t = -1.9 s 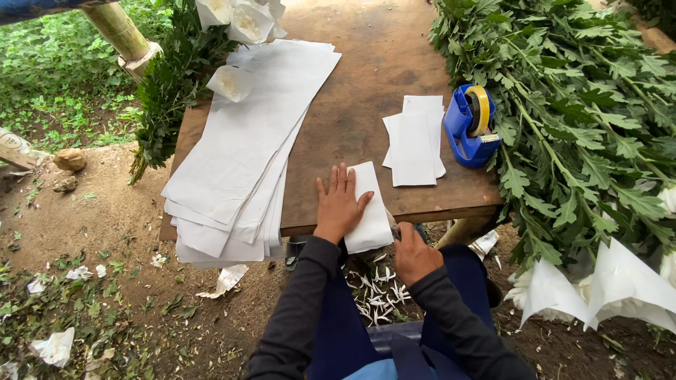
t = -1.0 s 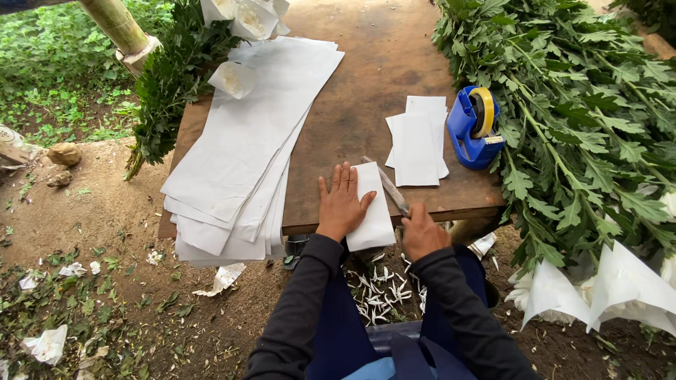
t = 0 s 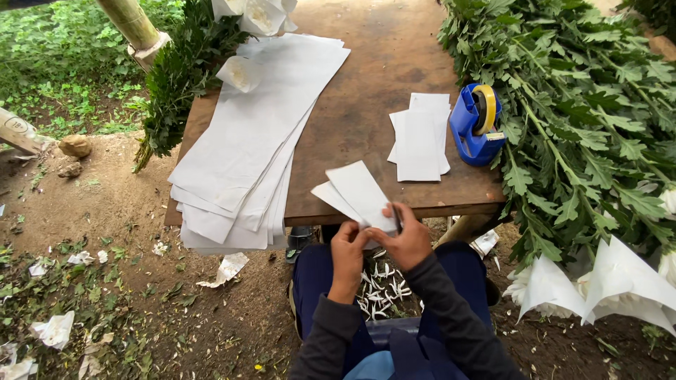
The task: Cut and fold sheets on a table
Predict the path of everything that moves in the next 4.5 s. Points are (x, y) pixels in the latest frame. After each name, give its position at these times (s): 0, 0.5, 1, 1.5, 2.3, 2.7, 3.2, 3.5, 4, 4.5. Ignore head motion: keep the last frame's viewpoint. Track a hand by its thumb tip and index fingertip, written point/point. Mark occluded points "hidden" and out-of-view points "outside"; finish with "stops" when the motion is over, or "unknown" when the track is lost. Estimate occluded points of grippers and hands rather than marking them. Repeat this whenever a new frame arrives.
long metal knife: (396, 216) (392, 208) (410, 159) (382, 133) (396, 134) stops
small folded white paper: (357, 195) (363, 210) (404, 130) stops
long white paper sheet: (257, 125) (257, 125) (257, 125) (257, 125) (259, 123) (280, 117) (353, 195) (361, 233) (357, 187) (356, 206)
left hand: (374, 230)/(368, 227) (348, 231)/(354, 218) (400, 140)/(401, 124) (310, 168)/(307, 148) (183, 172)/(179, 174) (239, 121)/(238, 96) (314, 216)/(311, 194) (325, 249)/(325, 242) (326, 244)/(323, 248) (315, 211)/(321, 226)
right hand: (367, 230)/(390, 206) (397, 212)/(400, 203) (419, 222)/(427, 212) (421, 173)/(421, 155) (397, 178)/(401, 158) (308, 170)/(301, 150) (389, 275)/(381, 249) (416, 285)/(399, 280) (374, 135)/(384, 135) (368, 154)/(380, 152)

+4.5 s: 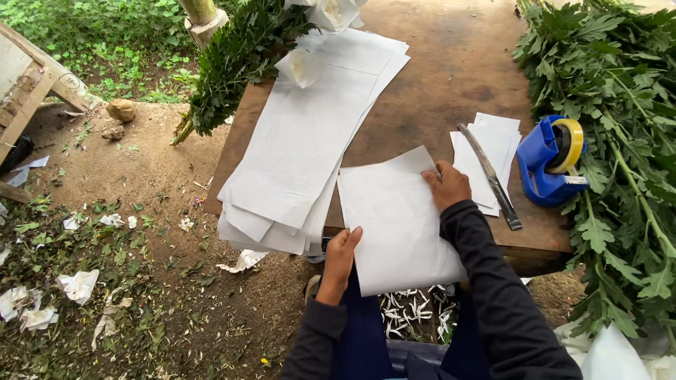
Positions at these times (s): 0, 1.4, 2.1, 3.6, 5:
long white paper sheet: (399, 224) (418, 214) (427, 246) (406, 200) (403, 202)
left hand: (362, 226)/(365, 243) (365, 230)/(364, 215) (353, 191)/(363, 197) (442, 231)/(426, 204) (434, 233)/(421, 202)
right hand: (423, 172)/(435, 172) (462, 209)/(472, 202) (513, 174)/(503, 182) (456, 254)/(448, 251) (359, 164)/(361, 145)

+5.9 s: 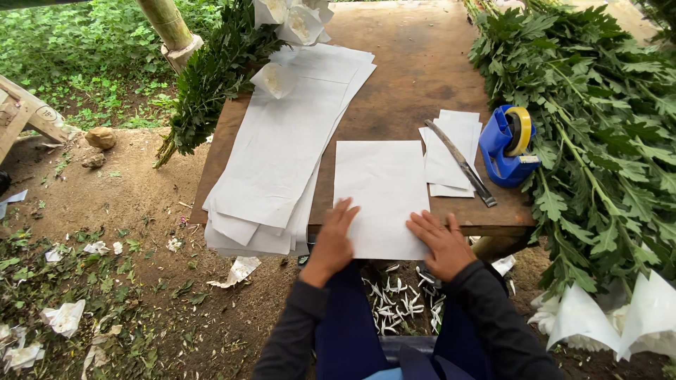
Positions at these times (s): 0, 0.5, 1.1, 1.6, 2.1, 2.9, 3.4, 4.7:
long white paper sheet: (381, 198) (380, 187) (377, 189) (376, 186) (375, 186) (375, 185) (373, 186) (381, 210)
left hand: (340, 241)/(359, 209) (339, 223)/(342, 222) (336, 220)/(329, 212) (333, 211)/(333, 209) (358, 211)/(362, 198) (361, 234)/(348, 192) (340, 223)/(350, 197) (342, 196)/(341, 186)
right hand: (428, 254)/(406, 223) (430, 224)/(426, 218) (422, 205)/(432, 198) (423, 200)/(426, 199) (420, 193)/(421, 199) (371, 233)/(381, 196) (407, 231)/(402, 203) (420, 198)/(420, 185)

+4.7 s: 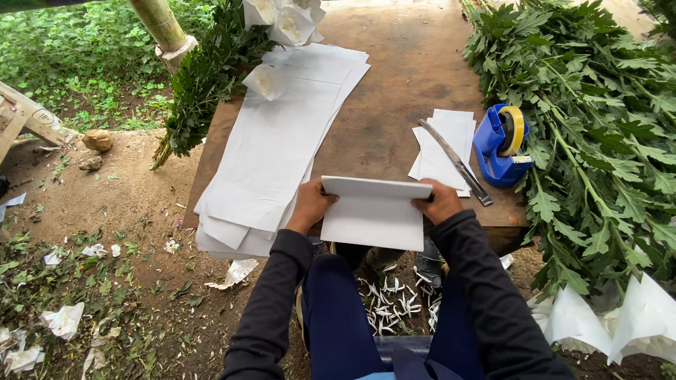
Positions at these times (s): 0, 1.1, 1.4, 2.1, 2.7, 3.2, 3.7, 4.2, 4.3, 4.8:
long white paper sheet: (374, 211) (384, 220) (383, 217) (382, 190) (375, 190) (380, 186) (379, 186) (371, 201) (371, 200) (376, 196)
left hand: (335, 198)/(333, 188) (347, 233)/(349, 200) (355, 232)/(366, 202) (344, 214)/(341, 225) (388, 216)/(378, 193) (382, 222)/(362, 193) (365, 228)/(353, 197) (364, 229)/(343, 206) (363, 228)/(343, 206) (352, 242)/(344, 205)
right hand: (413, 200)/(413, 186) (437, 236)/(414, 215) (432, 231)/(412, 219) (388, 136)/(398, 142) (385, 158)/(393, 156) (371, 206)/(376, 181) (353, 222)/(354, 200) (362, 172)/(372, 160) (359, 184)/(365, 168) (386, 241)/(376, 209)

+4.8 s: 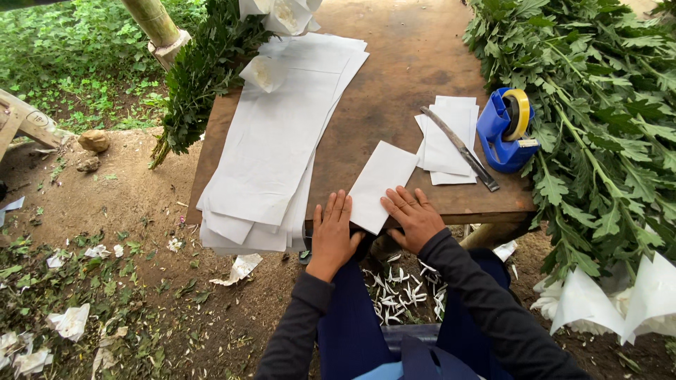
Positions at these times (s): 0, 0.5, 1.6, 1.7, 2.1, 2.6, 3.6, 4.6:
long metal knife: (461, 147) (461, 147) (461, 147) (461, 147) (461, 147) (461, 147) (454, 142) (427, 212)
long white paper sheet: (380, 187) (385, 248) (377, 213) (375, 215) (365, 223) (364, 242) (370, 171) (380, 165)
left hand: (358, 234)/(349, 197) (375, 231)/(377, 229) (326, 252)/(318, 235) (370, 274)/(364, 254) (371, 283)/(373, 277) (378, 292)/(383, 289) (389, 230)/(393, 231) (364, 193)/(374, 178)
right hand: (392, 232)/(381, 200) (380, 227)/(376, 229) (391, 238)/(386, 253) (395, 235)/(385, 236) (397, 248)/(385, 236) (372, 263)/(352, 268) (469, 174)/(469, 160) (453, 263)/(445, 240)

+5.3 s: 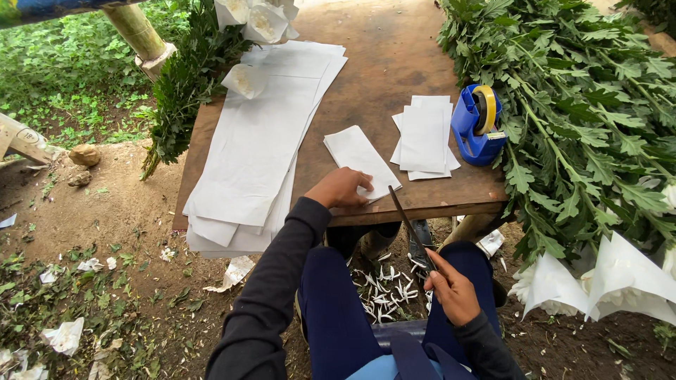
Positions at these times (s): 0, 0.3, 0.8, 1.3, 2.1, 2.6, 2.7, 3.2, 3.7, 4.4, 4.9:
long metal knife: (411, 230) (400, 240) (391, 210) (396, 217) (396, 216) (406, 222) (406, 221) (399, 206) (403, 220) (399, 198) (400, 186)
long white paper sheet: (361, 161) (362, 162) (364, 178) (366, 184) (364, 185) (364, 189) (364, 188) (367, 191) (375, 205) stops
left hand: (363, 200)/(370, 191) (362, 188)/(369, 188) (366, 183)/(371, 179) (382, 182)/(360, 167) (381, 182)/(357, 166) (366, 175)/(345, 164) (370, 178)/(348, 165) (373, 182)/(351, 167) (379, 187)/(358, 170) stops
right hand: (433, 273)/(430, 249) (430, 282)/(422, 256) (411, 239)/(400, 219) (405, 239)/(400, 220) (402, 224)/(402, 211) (418, 245)/(416, 231) (415, 244)/(415, 231) (410, 225)/(408, 213) (406, 236)/(403, 224) (407, 222)/(408, 211) (416, 218)/(416, 206)

